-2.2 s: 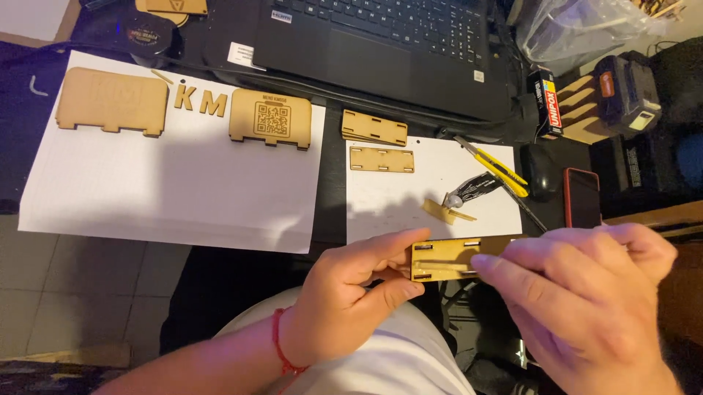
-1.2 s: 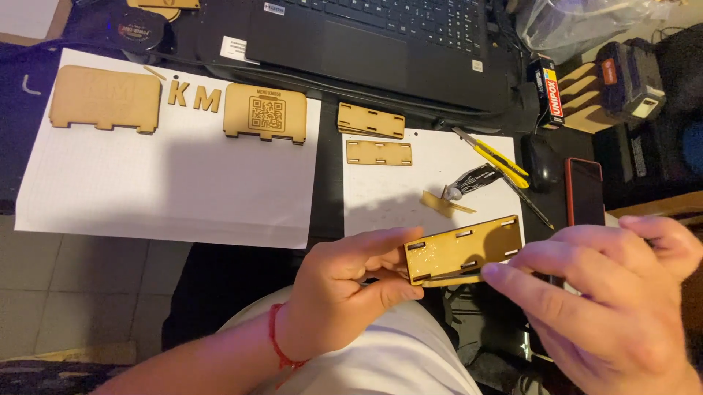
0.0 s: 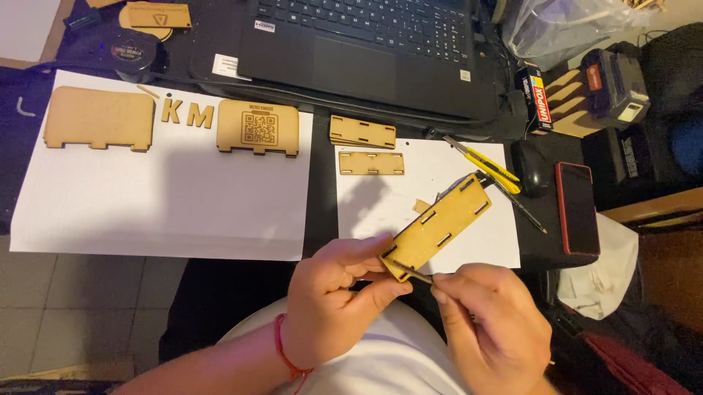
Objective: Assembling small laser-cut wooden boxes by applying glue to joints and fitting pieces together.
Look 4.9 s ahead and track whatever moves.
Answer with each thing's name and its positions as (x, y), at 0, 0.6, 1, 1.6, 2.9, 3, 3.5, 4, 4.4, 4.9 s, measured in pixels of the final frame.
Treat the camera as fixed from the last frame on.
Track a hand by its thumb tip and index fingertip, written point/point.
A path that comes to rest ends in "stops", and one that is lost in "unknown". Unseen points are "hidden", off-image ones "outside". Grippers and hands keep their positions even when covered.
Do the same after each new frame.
slotted wooden panel with glue: (436, 227) (429, 223) (425, 220) (421, 225) (420, 225) (419, 224) (417, 222) (415, 216) (414, 210) (419, 212)
thin wooden stick: (412, 272) (418, 249) (405, 256) (410, 254) (473, 195) (472, 193) (445, 205) (428, 216) (416, 229) (408, 245)
left hand: (405, 285)/(391, 235) (397, 283)/(378, 245) (391, 283)/(374, 243) (390, 286)/(370, 243) (390, 286)/(370, 245) (391, 285)/(371, 243) (390, 280)/(370, 237) (396, 270)/(392, 225) (398, 270)/(376, 232) (405, 270)/(384, 226)
right hand: (440, 293)/(440, 279) (445, 266)/(446, 259) (433, 275)/(431, 266) (435, 277)/(430, 261) (496, 219)/(489, 206) (495, 219)/(486, 206) (469, 232)/(461, 219) (450, 242)/(445, 232) (439, 251)/(432, 239) (436, 266)/(427, 255)

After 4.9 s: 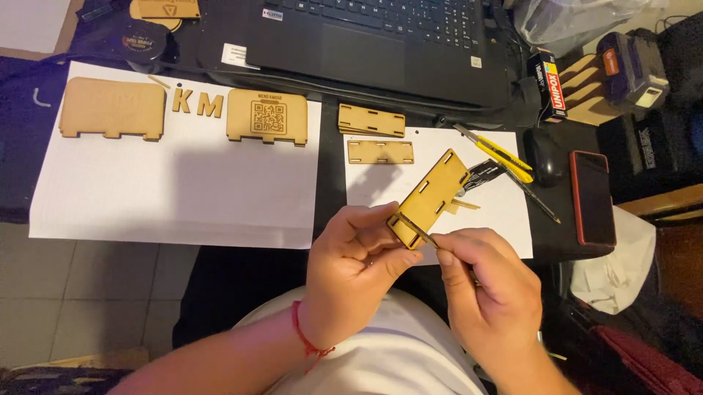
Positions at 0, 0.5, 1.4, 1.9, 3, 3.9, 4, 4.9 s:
slotted wooden panel with glue: (429, 199) (435, 215) (455, 205) (467, 209) (461, 207) (471, 197) (475, 202) (392, 177)
thin wooden stick: (418, 232) (424, 241) (636, 232) hidden (468, 237) (465, 245) (452, 239) (606, 193)
left hand: (415, 257)/(393, 213) (414, 257)/(402, 211) (413, 255)/(408, 202) (428, 262)/(423, 207) (428, 265)/(414, 219) (430, 239)/(423, 208) (437, 244)/(429, 212) (356, 207)/(351, 176)
right hand: (446, 252)/(438, 242) (448, 252)/(434, 243) (624, 256)/(619, 249) (572, 261)/(560, 250) (494, 266)/(489, 254) (486, 268)/(483, 252) (476, 265)/(471, 248) (614, 214)/(621, 205)

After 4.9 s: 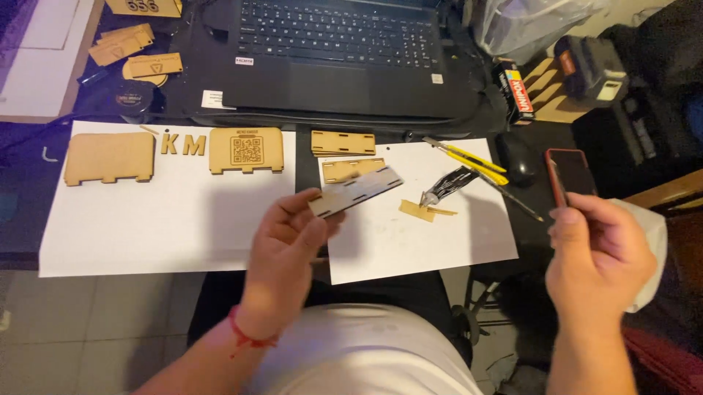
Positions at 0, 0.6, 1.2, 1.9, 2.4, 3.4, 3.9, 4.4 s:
slotted wooden panel with glue: (356, 192) (364, 178) (362, 199) stops
thin wooden stick: (559, 187) (500, 214) (478, 203) (442, 162) (372, 153) hidden hidden hidden
slotted wooden panel: (351, 168) (351, 168) (351, 168) (351, 168) (356, 169) (376, 181) (391, 187) (376, 182)
left hand: (320, 223)/(317, 195) (337, 205)/(339, 169) (331, 211)/(333, 189) (310, 171)/(305, 185) (324, 170)/(324, 171) (307, 157)/(301, 179) (217, 239)/(211, 262) (25, 238)/(36, 240)
right hand: (569, 205)/(575, 196) (511, 235)/(503, 212) (490, 221)/(476, 204) (439, 174)/(444, 190) (383, 173)/(403, 168) (401, 183)/(437, 192) (418, 191)/(459, 199) (425, 188)/(461, 200)

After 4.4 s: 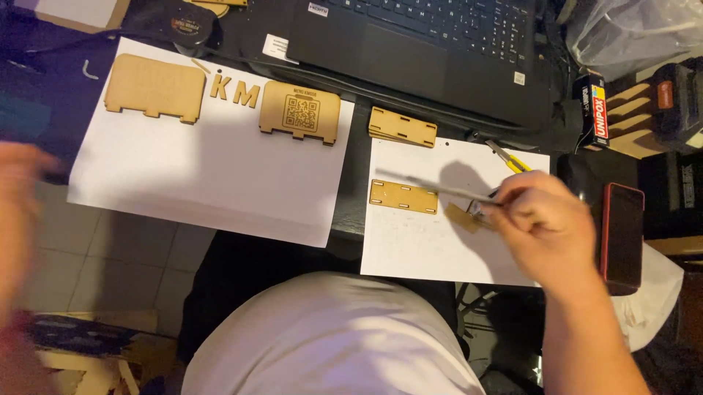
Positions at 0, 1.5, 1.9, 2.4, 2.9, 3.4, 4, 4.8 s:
slotted wooden panel with glue: (403, 196) hidden hidden hidden hidden (417, 190) (438, 203) (481, 229)
thin wooden stick: hidden (459, 210) (453, 209) (446, 210) (445, 210) (472, 188) (565, 179) (667, 296)
slotted wooden panel: (431, 184) (413, 197) (411, 196) (409, 197) (409, 197) (419, 199) (453, 197) (489, 240)
left hand: (60, 166)/(71, 170) (386, 208)/(391, 188) (381, 206)/(391, 188) (380, 205)/(388, 184) (384, 203)/(389, 182) (391, 198)/(401, 166) (423, 195)/(418, 157) (467, 241)/(472, 196)
right hand: (487, 207)/(528, 232) (442, 217)/(464, 220) (434, 213)/(459, 217) (431, 216)/(459, 225) (431, 217)/(458, 224) (447, 206)/(487, 211) (485, 205)/(537, 218) (551, 261)/(615, 308)

